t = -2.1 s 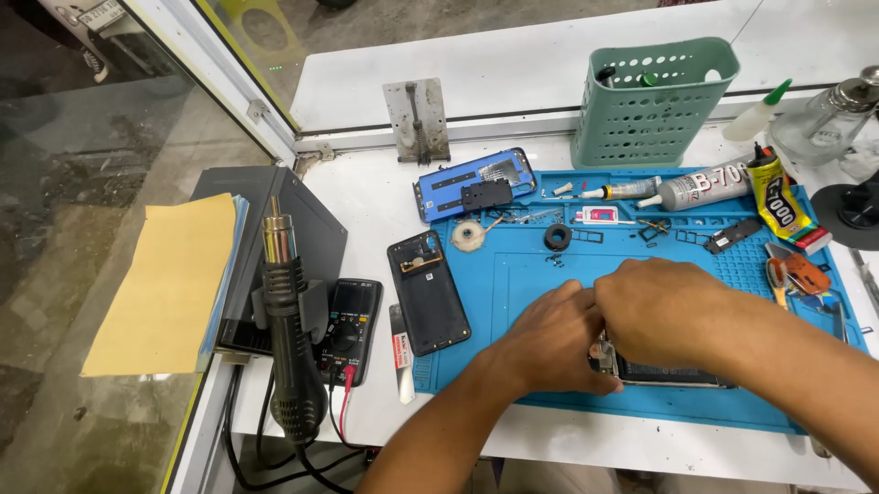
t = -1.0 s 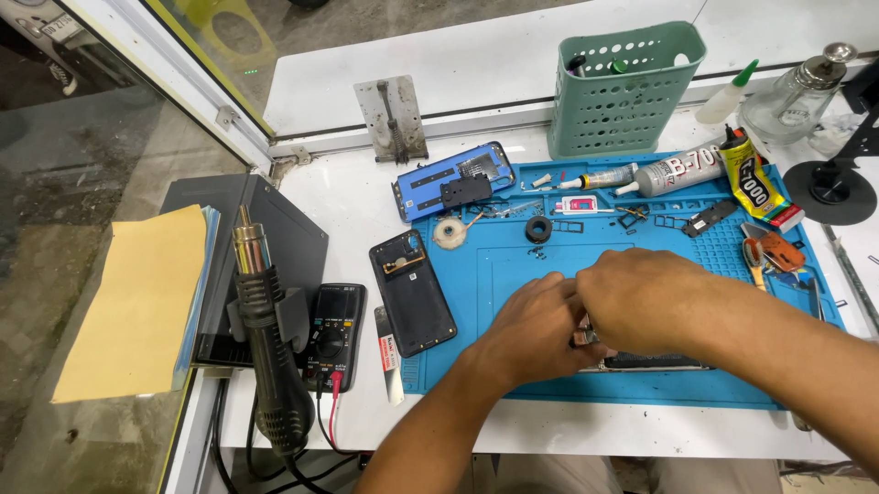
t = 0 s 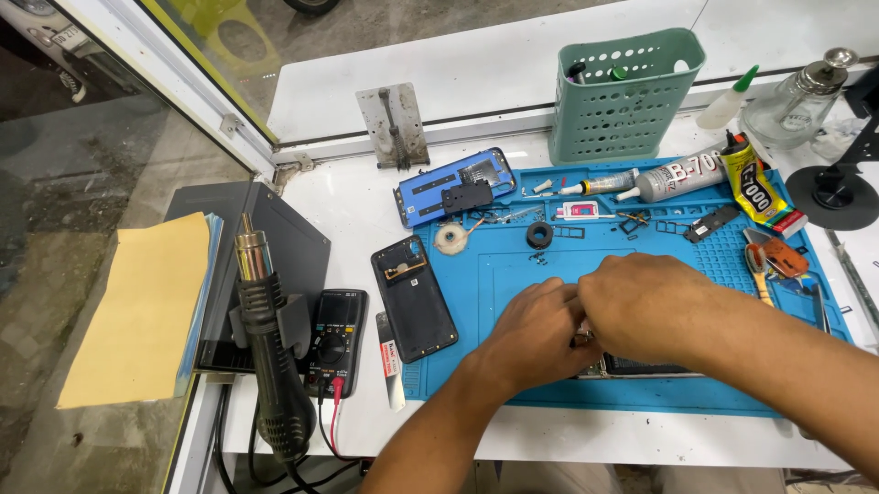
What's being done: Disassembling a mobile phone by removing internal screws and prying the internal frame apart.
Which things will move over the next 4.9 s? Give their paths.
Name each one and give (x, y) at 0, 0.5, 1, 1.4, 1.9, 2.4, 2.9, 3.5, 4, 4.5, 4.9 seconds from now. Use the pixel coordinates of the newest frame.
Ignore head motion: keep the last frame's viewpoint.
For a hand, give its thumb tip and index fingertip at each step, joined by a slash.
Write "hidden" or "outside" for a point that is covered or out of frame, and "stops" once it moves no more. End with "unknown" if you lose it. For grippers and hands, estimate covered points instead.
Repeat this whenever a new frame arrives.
opened phone with exposed battery: (643, 362) (646, 358) (639, 365) (641, 361) (639, 365) (630, 358) (619, 359) (615, 361) (623, 360) (617, 362) (613, 361)
left hand: (607, 346)/(574, 340) (607, 342)/(575, 335) (603, 345)/(574, 335) (601, 344)/(577, 333) (603, 343)/(578, 334) (591, 347)/(581, 324) (579, 337)/(582, 313) (588, 336)/(578, 323) (586, 334)/(592, 303) (588, 331)/(586, 313) (589, 333)/(579, 321)
right hand: (611, 318)/(616, 333) (611, 321)/(609, 324) (606, 325)/(613, 327) (619, 312)/(613, 322) (617, 325)/(610, 329) (628, 310)/(627, 330) (626, 315)/(630, 337) (633, 329)/(618, 335) (636, 309)/(639, 334) (634, 314)/(633, 331) (621, 322)/(613, 329)

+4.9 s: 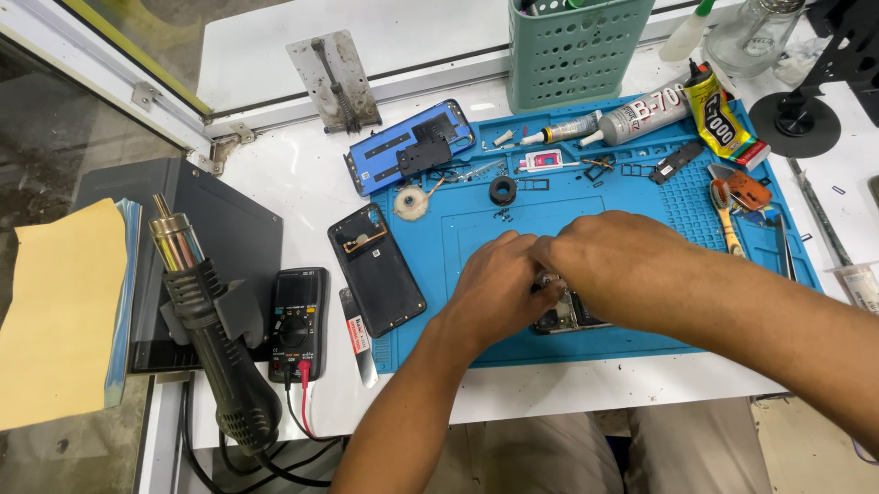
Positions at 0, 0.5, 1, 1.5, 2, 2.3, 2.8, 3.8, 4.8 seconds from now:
opened phone with exposed battery: (581, 313) (588, 309) (588, 307) (591, 300) (596, 300) (597, 301) (600, 300) (611, 292) (611, 292)
silver precision screwdriver with red cap: hidden hidden hidden hidden (604, 285) (608, 284) (615, 283) (687, 288) (685, 290)
left hand: (556, 287)/(545, 276) (554, 291)/(553, 267) (556, 288)/(561, 259) (549, 289)/(548, 299) (552, 295)/(560, 293) (551, 294)/(565, 283) (558, 295)/(563, 295) (557, 225)/(557, 220) (565, 207)/(569, 203)
right hand: (586, 273)/(578, 281) (607, 264)/(601, 278) (583, 269)/(604, 278) (609, 280)/(630, 302) (613, 290)/(618, 304) (619, 292)/(619, 301) (622, 293)/(610, 300) (684, 290)/(687, 284) (684, 289)/(683, 284)

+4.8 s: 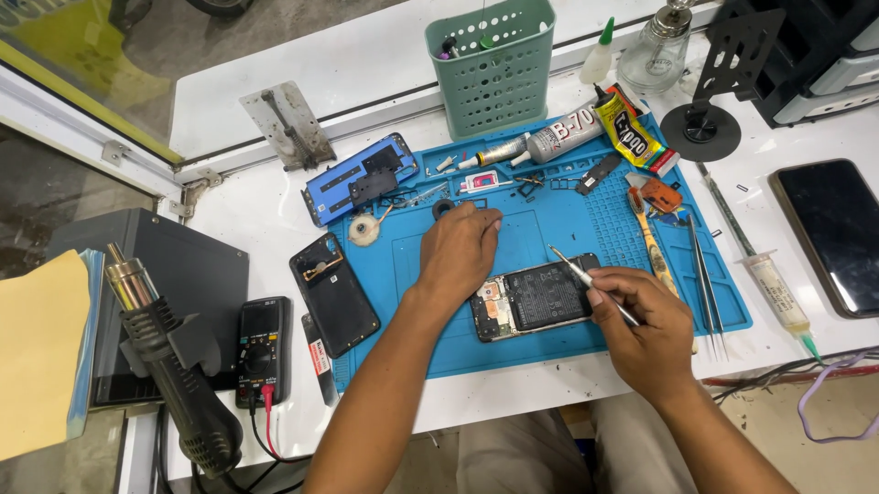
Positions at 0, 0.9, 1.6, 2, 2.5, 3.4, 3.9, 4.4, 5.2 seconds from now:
opened phone with exposed battery: (537, 298) (535, 296) (532, 296) (530, 297) (529, 297) (519, 298) (517, 297) (522, 296) (525, 297)
silver precision screwdriver with red cap: (599, 291) (594, 263) (591, 263) (589, 262) (592, 263) (542, 292) (524, 299) (535, 295) (541, 293)
left hand: (495, 224)/(501, 219) (498, 298)/(497, 278) (500, 286)/(510, 283) (500, 275)/(504, 286) (496, 287)/(493, 286) (500, 326)/(499, 277) (497, 324)/(501, 276) (497, 324)/(497, 276) (494, 315)/(484, 279)
right hand: (597, 290)/(597, 286) (611, 283)/(602, 277) (609, 283)/(601, 278) (608, 282)/(600, 280) (611, 282)/(601, 281) (557, 328)/(553, 291) (540, 332)/(530, 292) (551, 328)/(548, 290) (554, 322)/(554, 289)

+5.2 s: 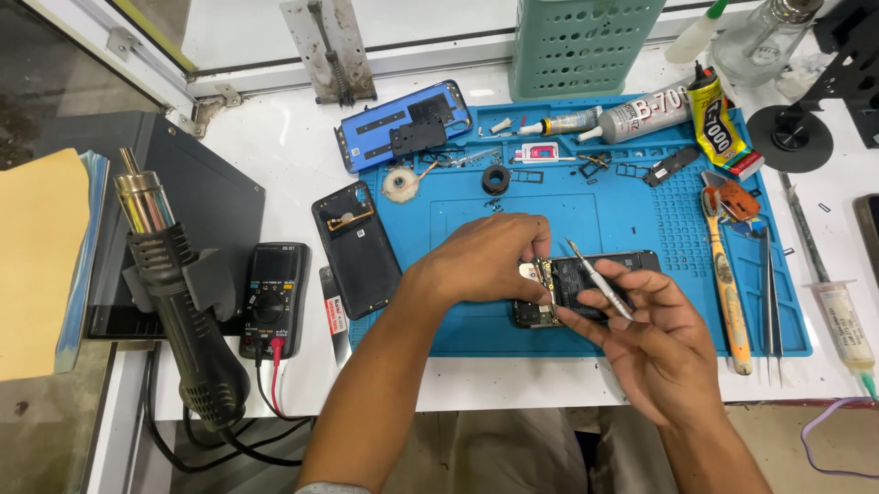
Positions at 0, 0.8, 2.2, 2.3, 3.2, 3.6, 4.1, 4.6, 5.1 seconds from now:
silver precision screwdriver with red cap: (606, 288) (684, 266) (616, 136) (617, 134) (705, 258) (677, 239) (661, 232) (680, 251) (682, 236)
thin metal connector bracket: (547, 280) (600, 285) (566, 182) (569, 180) (578, 188) stops
left hand: (546, 303)/(538, 263) (583, 278)/(569, 272) (544, 193)/(548, 188) (545, 192)/(549, 188) (550, 343)/(565, 258) (537, 343)/(560, 268) (535, 342)/(561, 264) (535, 341)/(560, 265) (534, 328)/(578, 261)
right hand: (614, 322)/(624, 287) (633, 296)/(640, 279) (615, 185)/(604, 189) (624, 183)/(608, 186) (703, 314)/(678, 265) (690, 298)/(669, 250) (658, 292)/(649, 254) (682, 285)/(682, 256) (609, 299)/(615, 244)

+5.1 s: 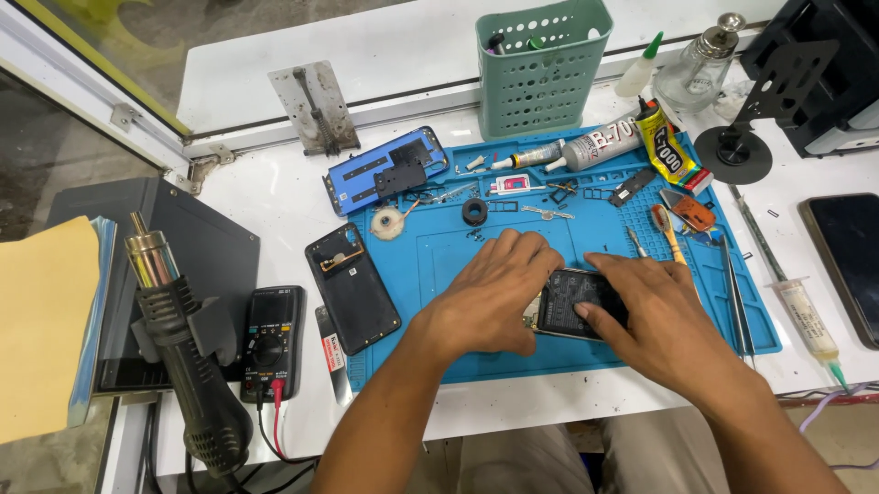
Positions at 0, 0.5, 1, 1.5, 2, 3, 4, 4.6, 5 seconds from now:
opened phone with exposed battery: (570, 303) (588, 289) (575, 229) (534, 224) (551, 228) (542, 241) (544, 247) (535, 248) (532, 248)
left hand: (520, 344)/(553, 278) (527, 298)/(575, 218) (551, 237)/(553, 188) (520, 212)/(531, 184) (544, 216)/(550, 209) (552, 221)/(554, 219) (555, 228)/(555, 219) (552, 233)/(548, 223) (549, 232)/(547, 219)
right hand: (585, 311)/(585, 259) (599, 288)/(597, 247) (591, 245)/(582, 220) (570, 188)/(551, 189) (568, 211)/(558, 195) (562, 226)/(553, 231) (561, 226)/(556, 242) (559, 233)/(546, 230) (559, 234)/(547, 230)

